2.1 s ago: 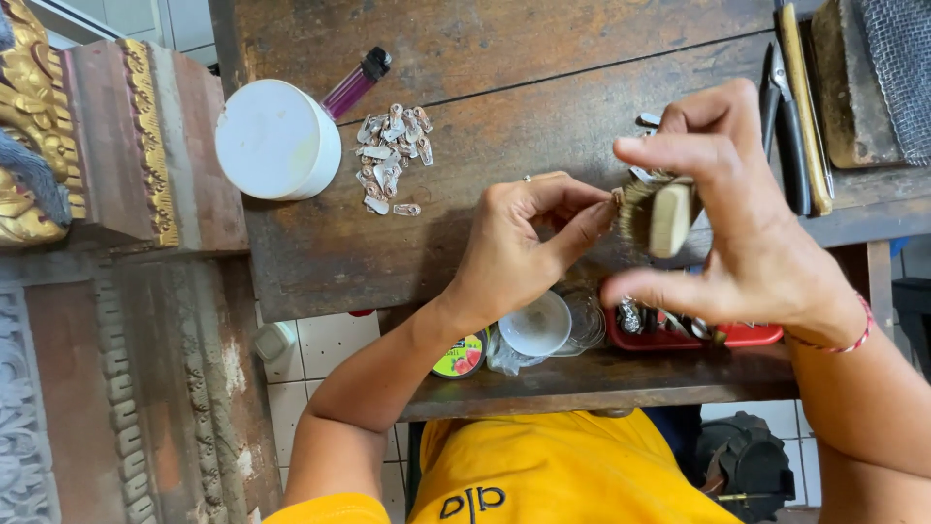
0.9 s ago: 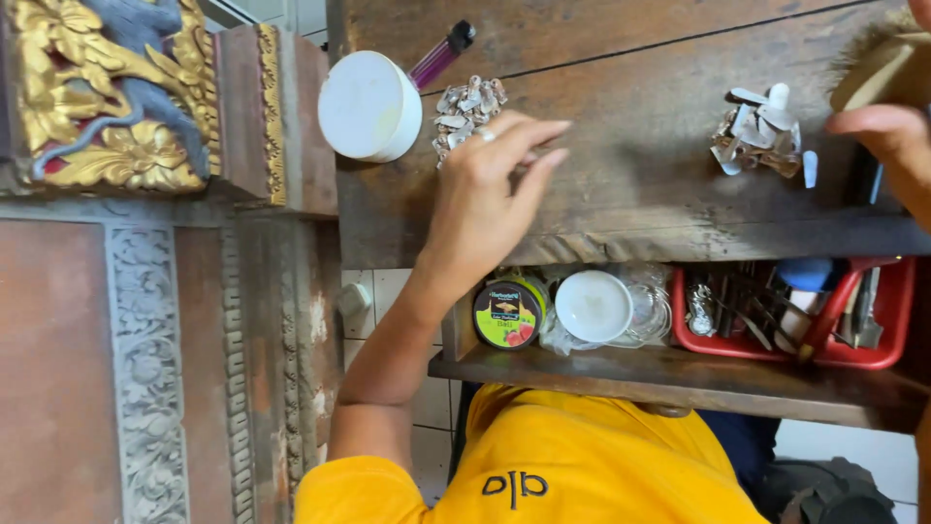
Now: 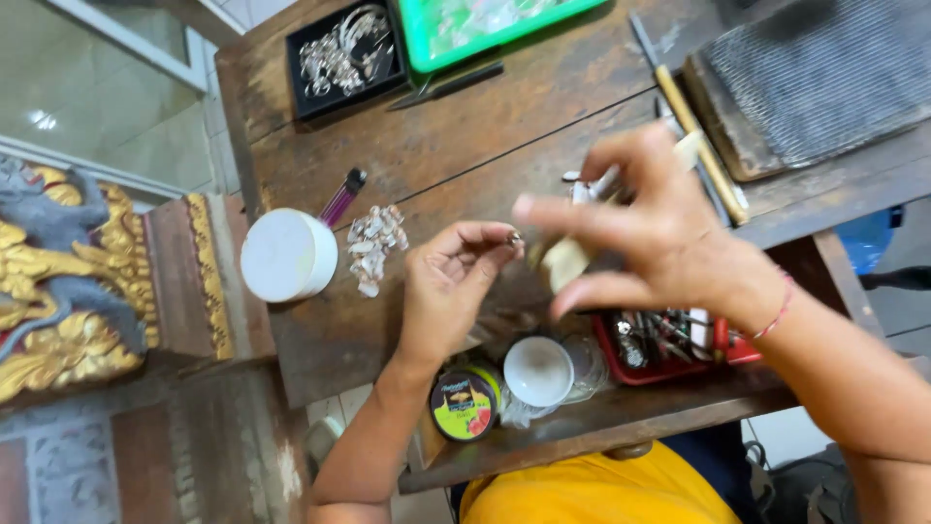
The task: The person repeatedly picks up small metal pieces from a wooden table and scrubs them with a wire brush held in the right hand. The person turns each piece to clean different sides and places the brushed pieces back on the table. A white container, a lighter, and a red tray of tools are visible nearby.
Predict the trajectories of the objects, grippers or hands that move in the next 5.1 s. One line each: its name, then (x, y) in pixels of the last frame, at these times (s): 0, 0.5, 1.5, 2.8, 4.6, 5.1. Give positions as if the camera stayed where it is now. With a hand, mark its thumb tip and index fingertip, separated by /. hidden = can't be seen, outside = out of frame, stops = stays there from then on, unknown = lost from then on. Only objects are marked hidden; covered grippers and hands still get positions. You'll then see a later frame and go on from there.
wooden-handled wire brush: (579, 245) (554, 215) (576, 281) (561, 237) hidden hidden
small metal piece: (516, 242) (526, 245) (523, 255) (529, 263) hidden hidden
left hand: (502, 246)/(511, 237) (524, 266)/(525, 249) (523, 263)/(525, 251) (526, 283)/(533, 271) (645, 270)/(631, 249) (676, 331)/(647, 275)
right hand: (558, 327)/(521, 221) (531, 284)/(501, 223) (537, 255)/(514, 251) (561, 299)/(537, 229) unknown

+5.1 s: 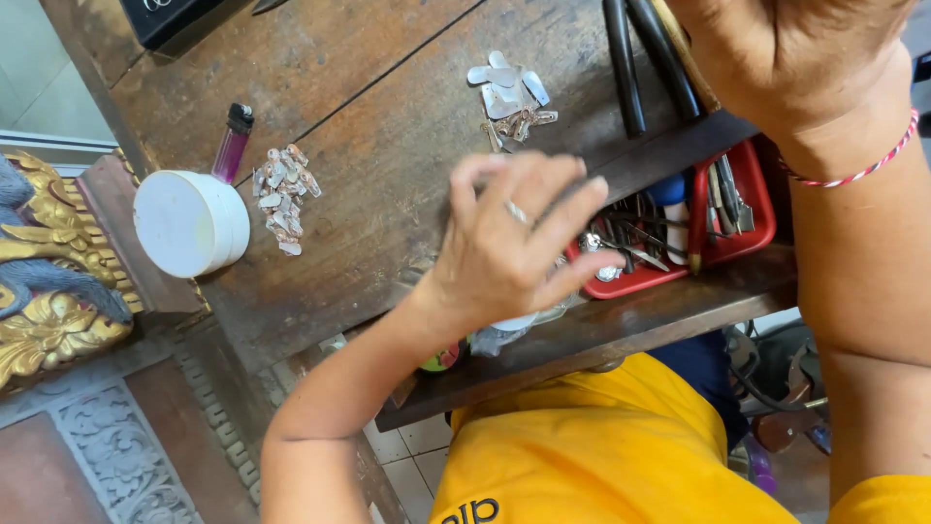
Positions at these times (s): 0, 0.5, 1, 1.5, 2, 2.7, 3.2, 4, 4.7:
wooden-handled wire brush: hidden outside (493, 180) (502, 140) (462, 210) (521, 112) (500, 162) (451, 111) (520, 154)
small metal piece: hidden hidden (282, 250) (293, 211) (426, 170) (374, 156) (428, 172) (385, 162) (446, 174)
left hand: (631, 262)/(594, 195) (380, 218)/(370, 236) (290, 256)/(276, 251) (281, 215)/(301, 212) (416, 177)/(431, 180) (352, 158)/(368, 155) (412, 184)/(434, 166) (381, 189)/(399, 173) (443, 186)/(455, 196)

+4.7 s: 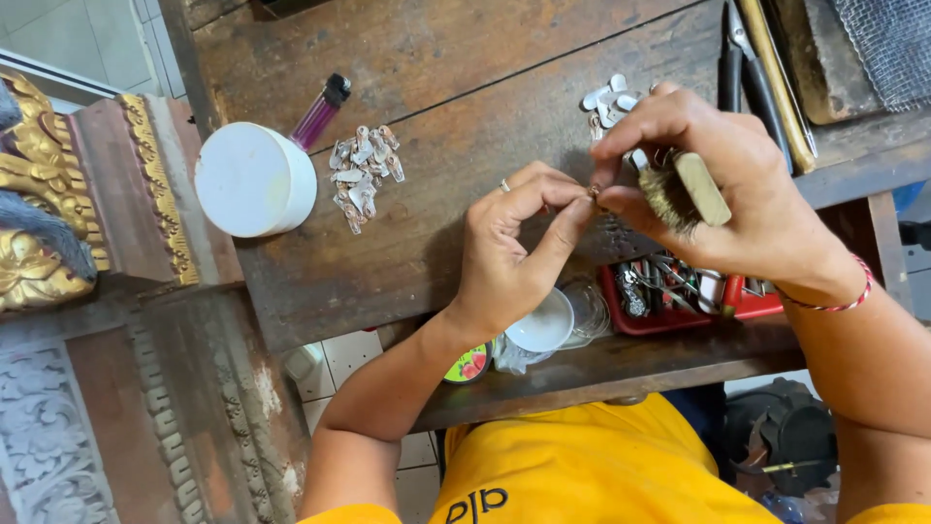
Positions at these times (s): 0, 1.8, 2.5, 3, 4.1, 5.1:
wooden-handled wire brush: (684, 189) (725, 151) (721, 151) (739, 138) (578, 246) (596, 269)
small metal piece: hidden hidden (427, 160) (459, 163) hidden (548, 199)
left hand: (587, 204)/(590, 216) (401, 154)/(386, 138) (418, 170)/(420, 175) (445, 171)/(449, 174) (560, 241)/(561, 226) (533, 204)/(552, 208)
right hand: (605, 206)/(610, 144) (749, 139)/(712, 43) (745, 150)/(691, 49) (777, 153)/(703, 43) (551, 307)/(512, 239) (565, 373)/(537, 220)

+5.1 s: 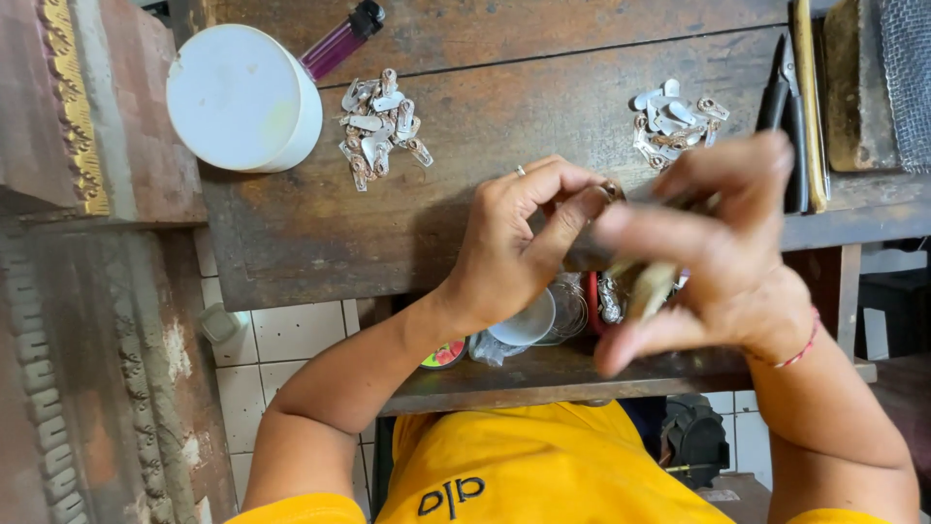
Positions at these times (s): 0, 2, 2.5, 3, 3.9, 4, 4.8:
wooden-handled wire brush: (655, 274) hidden (893, 99) (862, 131) (795, 199) (738, 258) (731, 294)
small metal piece: hidden hidden hidden hidden (661, 146) (690, 184) (654, 207)
left hand: (600, 195)/(607, 202) (732, 172)/(753, 76) (709, 172)/(749, 119) (429, 134)/(423, 82) (643, 152)/(651, 138) (675, 190)/(677, 174) (641, 210)/(650, 183)

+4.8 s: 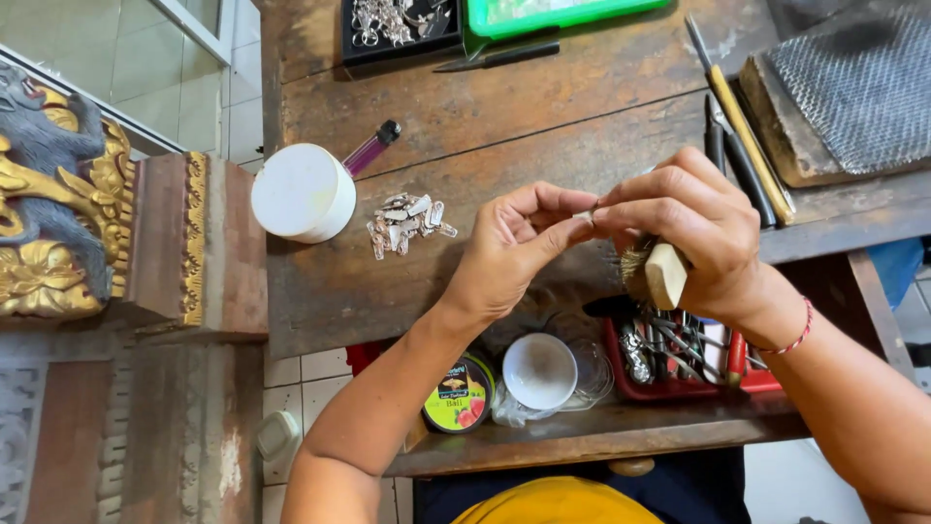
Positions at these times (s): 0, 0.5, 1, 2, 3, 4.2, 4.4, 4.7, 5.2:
wooden-handled wire brush: (658, 271) (678, 248) (683, 238) (644, 179) (646, 257) (714, 228) (724, 224) (702, 207) (707, 185)
small metal piece: (588, 217) (601, 209) (601, 210) (593, 205) (581, 197) hidden hidden hidden hidden
left hand: (586, 227)/(593, 207) (588, 222)/(596, 214) (591, 224)/(592, 228) (570, 216)/(589, 211) (589, 225)/(586, 191) (554, 173)/(564, 145) (432, 190)/(441, 188) (440, 215)/(436, 190) (522, 202)/(523, 192)
right hand: (623, 228)/(602, 218) (605, 210)/(614, 213) (608, 216)/(611, 209) (627, 232)/(630, 134) (589, 211)/(601, 205) unknown

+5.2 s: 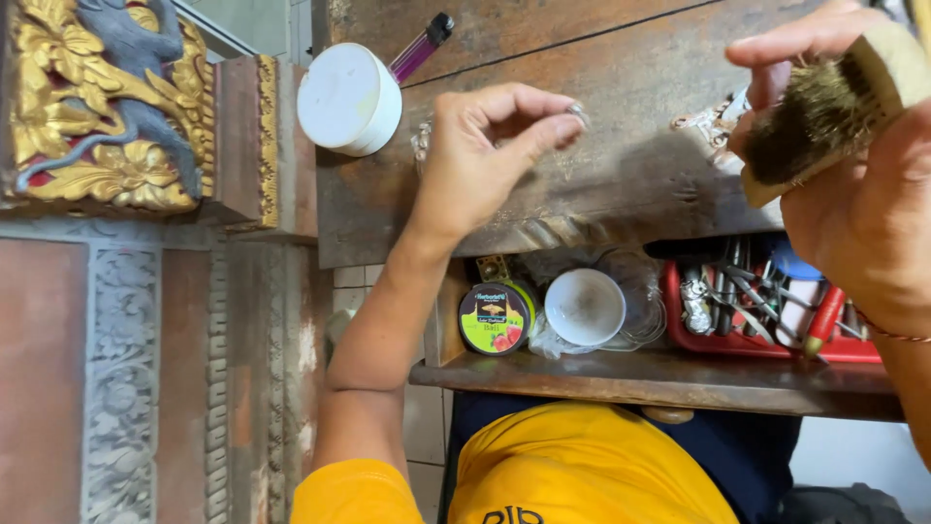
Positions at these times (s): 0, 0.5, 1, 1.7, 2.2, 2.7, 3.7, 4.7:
wooden-handled wire brush: (829, 114) (706, 176) (742, 219) (632, 216) (917, 31) (836, 93) (683, 210) (766, 180)
small metal piece: (577, 114) (635, 187) (632, 187) (631, 166) (690, 145) hidden hidden hidden
small metal piece: hidden hidden hidden hidden hidden hidden (703, 134) (660, 143)
left hand: (577, 126)/(580, 113) (622, 186)/(638, 186) (619, 187)/(624, 189) (614, 181)/(633, 169) (673, 145)/(687, 145) (509, 106)/(526, 95) (679, 149)/(699, 133) (650, 171)/(663, 150)
right hand: outside/(748, 60) (670, 250)/(650, 136) (649, 184)/(664, 162) (602, 317)/(584, 194) (830, 87)/outside (836, 76)/(813, 65) (650, 287)/(641, 156) (660, 147)/(676, 120)

